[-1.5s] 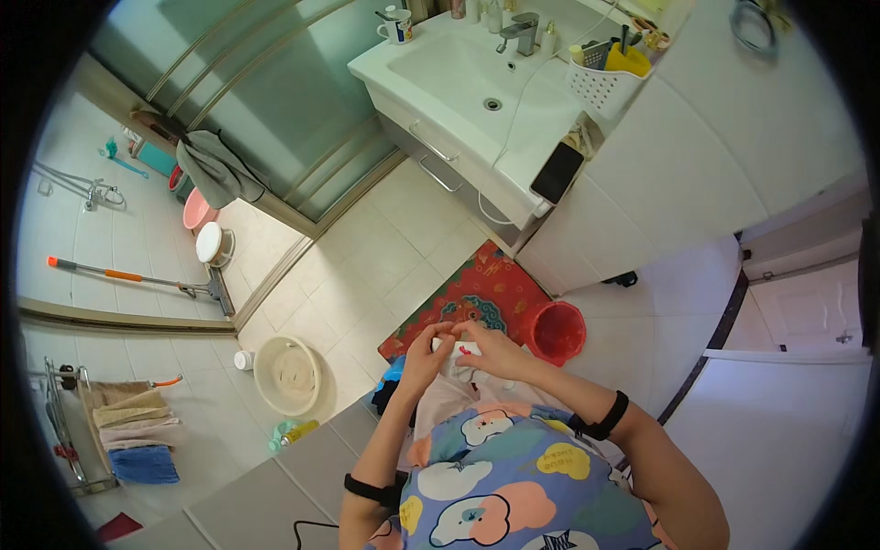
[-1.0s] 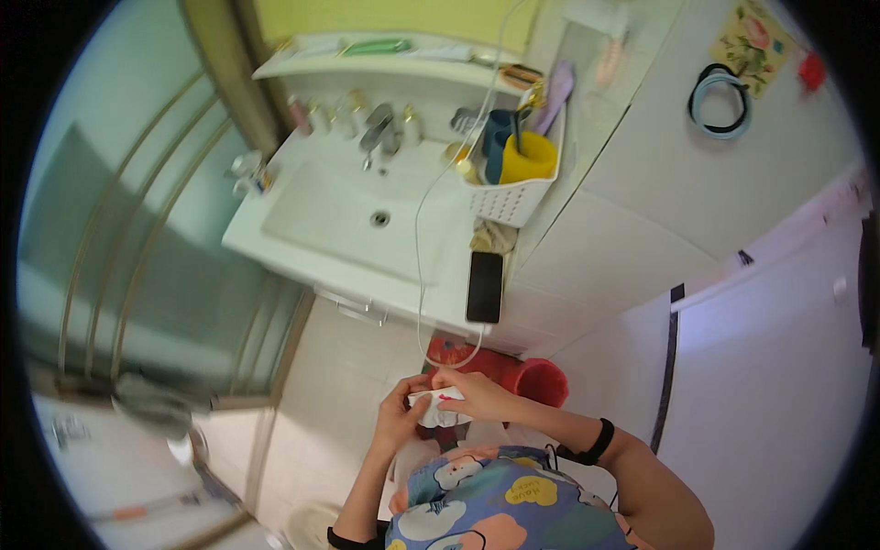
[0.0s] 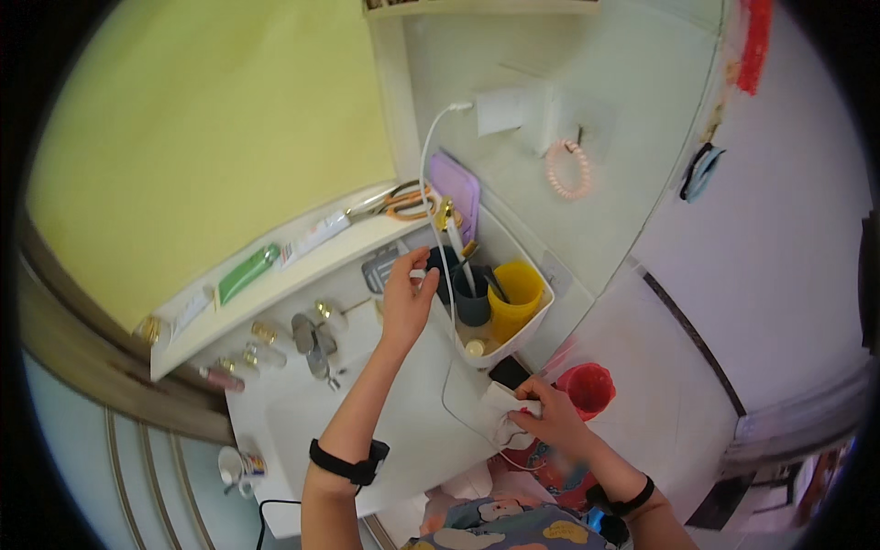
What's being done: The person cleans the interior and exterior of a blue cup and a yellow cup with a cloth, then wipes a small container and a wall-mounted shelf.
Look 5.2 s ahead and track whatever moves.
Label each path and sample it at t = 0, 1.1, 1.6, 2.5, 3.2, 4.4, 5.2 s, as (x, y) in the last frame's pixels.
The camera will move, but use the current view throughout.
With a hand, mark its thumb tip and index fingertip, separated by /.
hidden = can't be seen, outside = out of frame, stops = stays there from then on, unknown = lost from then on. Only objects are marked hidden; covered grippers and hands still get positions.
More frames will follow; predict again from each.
white cloth: (509, 410) (463, 410) (407, 398) (428, 414) (437, 396) (429, 418) (457, 425)
blue cup with gray-green toothbrush: (443, 268) (384, 365) (372, 426) (389, 435) (401, 424) (397, 417) (410, 442)
left hand: (435, 274)/(425, 251) (378, 362)/(370, 317) (345, 422)/(370, 372) (359, 436)/(388, 389) (370, 407)/(401, 393) (362, 419)/(403, 368) (419, 478)/(424, 407)
right hand: (512, 417)/(519, 397) (467, 431)/(463, 408) (396, 418)/(393, 405) (421, 422)/(422, 408) (429, 408)/(432, 399) (422, 428)/(424, 412) (453, 431)/(450, 419)

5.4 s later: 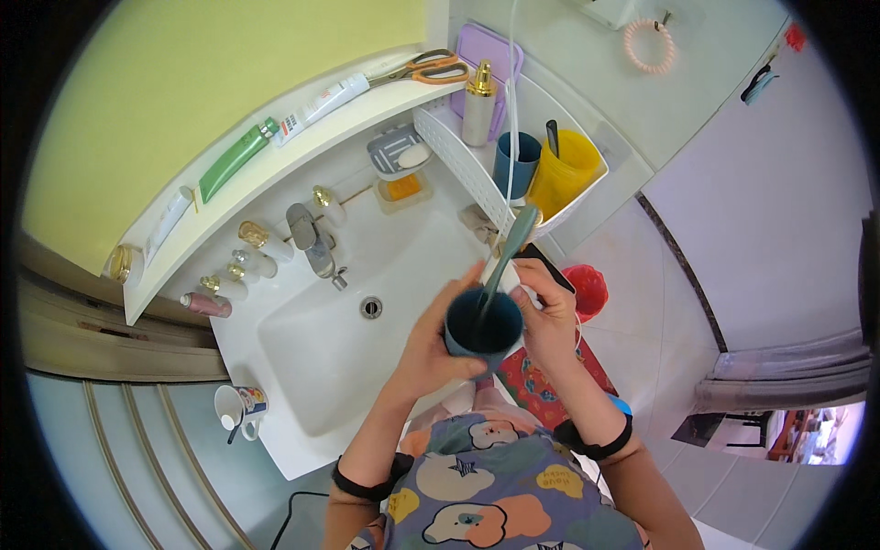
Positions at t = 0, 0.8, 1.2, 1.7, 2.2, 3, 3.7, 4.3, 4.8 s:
white cloth: (505, 275) (477, 324) (497, 282) (480, 291) (483, 343) (482, 353) (489, 322) (482, 284) (471, 269)
blue cup with gray-green toothbrush: (484, 327) (441, 289) (466, 308) (469, 309) (450, 310) (421, 354) (445, 320) (450, 272) (440, 254)
left hand: (493, 366)/(472, 266) (432, 290)/(415, 241) (446, 322)/(423, 242) (441, 331)/(435, 255) (472, 335)/(435, 272) (462, 395)/(451, 319) (475, 364)/(456, 277) (461, 295)/(436, 249) (432, 280)/(405, 233)
right hand: (501, 295)/(499, 275) (476, 345)/(478, 338) (494, 297)/(478, 280) (482, 308)/(468, 297) (485, 302)/(465, 302) (482, 349)/(476, 336) (496, 324)/(491, 308) (484, 302)/(478, 267) (473, 279)/(469, 255)

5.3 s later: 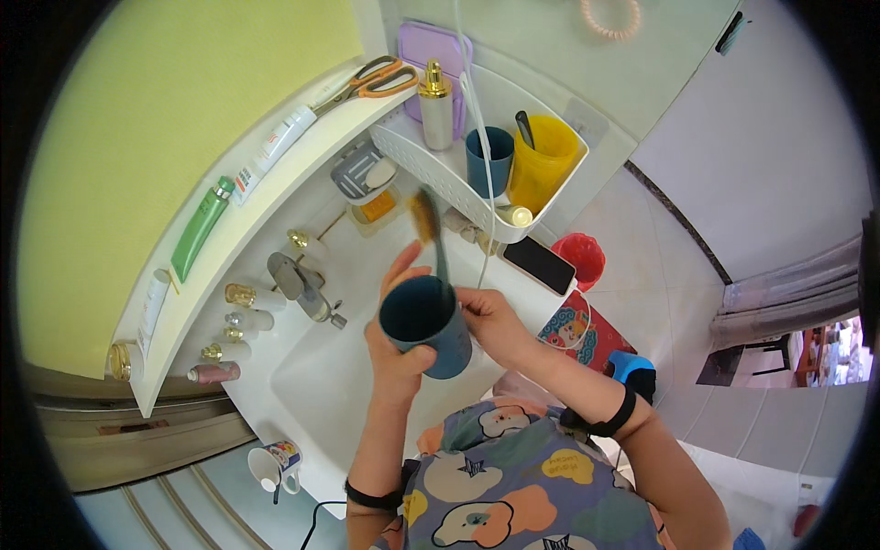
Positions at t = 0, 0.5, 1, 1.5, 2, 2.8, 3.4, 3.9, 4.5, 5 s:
white cloth: (465, 318) (464, 344) (501, 245) (482, 221) (589, 182) (611, 205) (657, 226) (746, 96) (756, 60) (729, 74)
blue cup with gray-green toothbrush: (426, 326) (412, 292) (407, 101) (435, 124) stops
white charging cable: (490, 179) (490, 179) (490, 179) (463, 144) (577, 133) (530, 139) (597, 62) (695, 15) (717, 5) (580, 3)
left hand: (435, 350)/(421, 274) (430, 304)/(387, 254) (426, 122)/(373, 83) (449, 152)/(415, 112) (427, 168)/(395, 123) (541, 115)/(524, 107) (572, 46)/(581, 45) (702, 117)/(720, 99) (684, 57)/(708, 29) (657, 90)/(691, 77)
right hand: (449, 313)/(427, 299) (455, 309)/(437, 319) (488, 269)/(492, 229) (475, 248)/(461, 208) (584, 194)/(589, 161) (596, 206)/(623, 181) (648, 206)/(646, 198) (733, 68)/(739, 59) (739, 28)/(741, 25) (713, 55)/(717, 46)

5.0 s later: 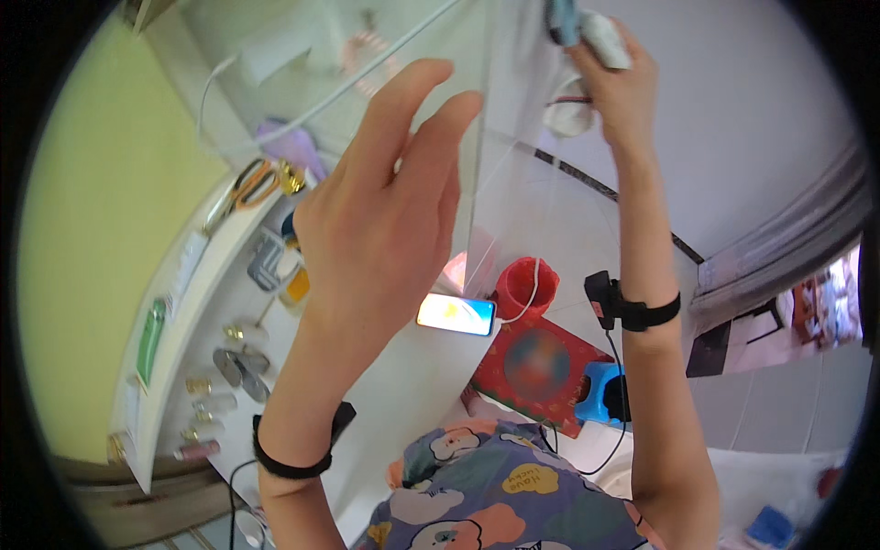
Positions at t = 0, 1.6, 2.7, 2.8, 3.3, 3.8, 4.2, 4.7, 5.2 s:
white cloth: (594, 55) (480, 309) (465, 313) (468, 315) (444, 287) (415, 274) (416, 268) (416, 282) (300, 437)
blue cup with white toothbrush: (340, 248) (340, 248) (340, 248) (340, 248) (340, 248) (357, 234) (347, 228) (275, 323) (269, 381)
white charging cable: (399, 45) outside stops
left hand: (426, 148)/(462, 109) (421, 352)/(414, 334) (436, 348)/(433, 338) (431, 350)/(429, 340) (343, 275)/(328, 238) (372, 254)/(336, 204) (365, 247)/(330, 198) (306, 339)/(259, 276) (243, 370)/(248, 326)
right hand: (564, 40)/(571, 25) (489, 320)/(480, 298) (474, 324)/(468, 299) (476, 327)/(469, 301) (421, 295)/(429, 256) (418, 287)/(402, 227) (419, 279)/(401, 229) (401, 306)/(412, 248) (324, 431)/(296, 435)

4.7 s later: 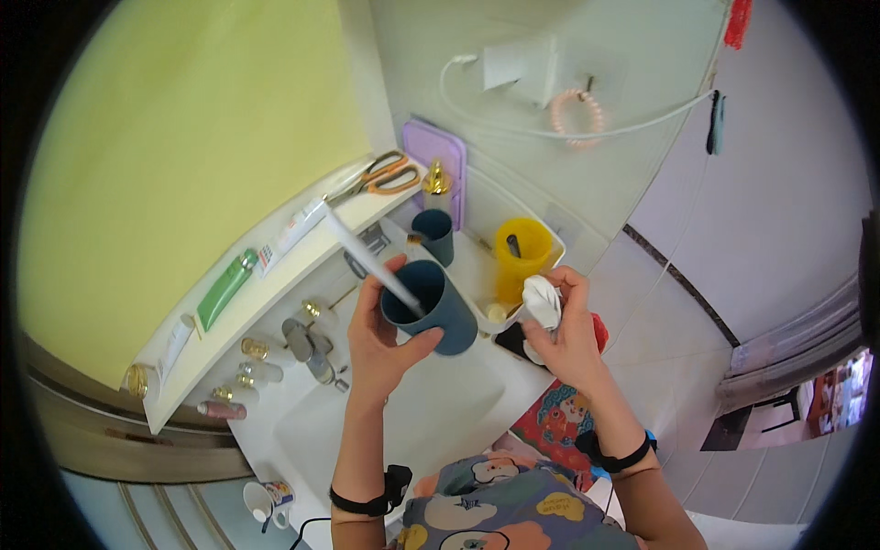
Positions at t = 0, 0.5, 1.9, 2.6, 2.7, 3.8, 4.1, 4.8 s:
white cloth: (542, 304) (394, 424) (414, 395) (449, 372) (465, 348) (427, 367) (409, 437) (459, 378)
blue cup with white toothbrush: (429, 307) (386, 360) (394, 397) (385, 387) (392, 391) (406, 404) (384, 384) (400, 351)
left hand: (445, 330)/(401, 261) (353, 346)/(356, 307) (368, 388)/(379, 354) (358, 408)/(355, 345) (365, 407)/(364, 350) (369, 407)/(380, 351) (363, 393)/(370, 342) (377, 363)/(369, 300)
right hand: (522, 322)/(545, 274) (419, 422)/(395, 420) (423, 391)/(413, 378) (446, 363)/(437, 353) (476, 338)/(472, 314) (433, 375)/(428, 355) (428, 426)/(416, 424) (448, 378)/(438, 367)

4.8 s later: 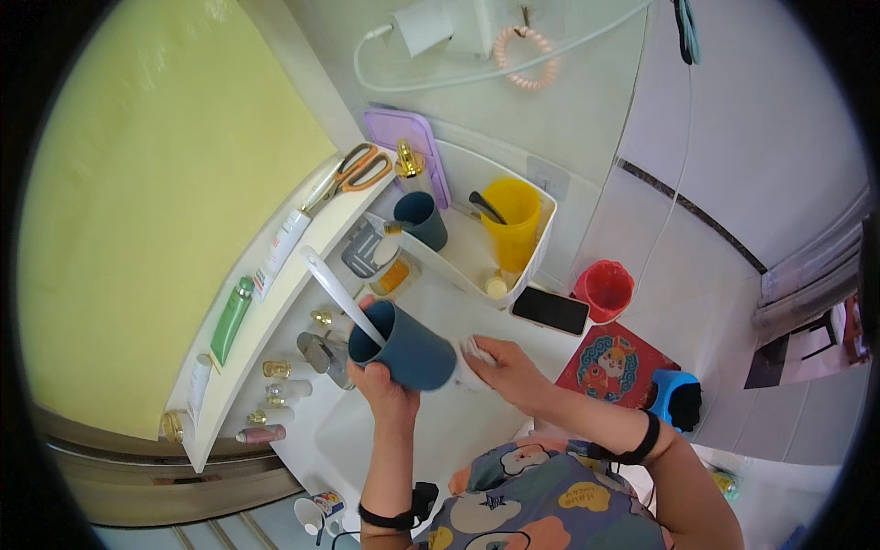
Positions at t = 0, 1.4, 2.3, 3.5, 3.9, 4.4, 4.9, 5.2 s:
white cloth: (476, 360) (526, 252) (479, 306) (424, 342) (421, 367) (409, 368) (413, 366) (426, 358)
blue cup with white toothbrush: (403, 346) (470, 208) (463, 217) stops
yellow cup with dark toothbrush: (510, 221) (510, 221) (463, 333) (393, 393) (406, 388) (377, 387) (350, 366) (356, 356)
left hand: (376, 366)/(364, 300) (471, 230)/(441, 175) (445, 344)/(433, 291) (350, 400)/(390, 357) (378, 396)/(399, 364) (328, 389)/(364, 341) (311, 385)/(334, 330) (316, 376)/(328, 333)
right hand: (464, 362)/(453, 353) (531, 252)/(527, 226) (480, 318)/(465, 287) (423, 359)/(412, 341) (419, 380)/(414, 361) (410, 390)/(406, 372) (415, 368)/(418, 365) (432, 349)/(427, 349)

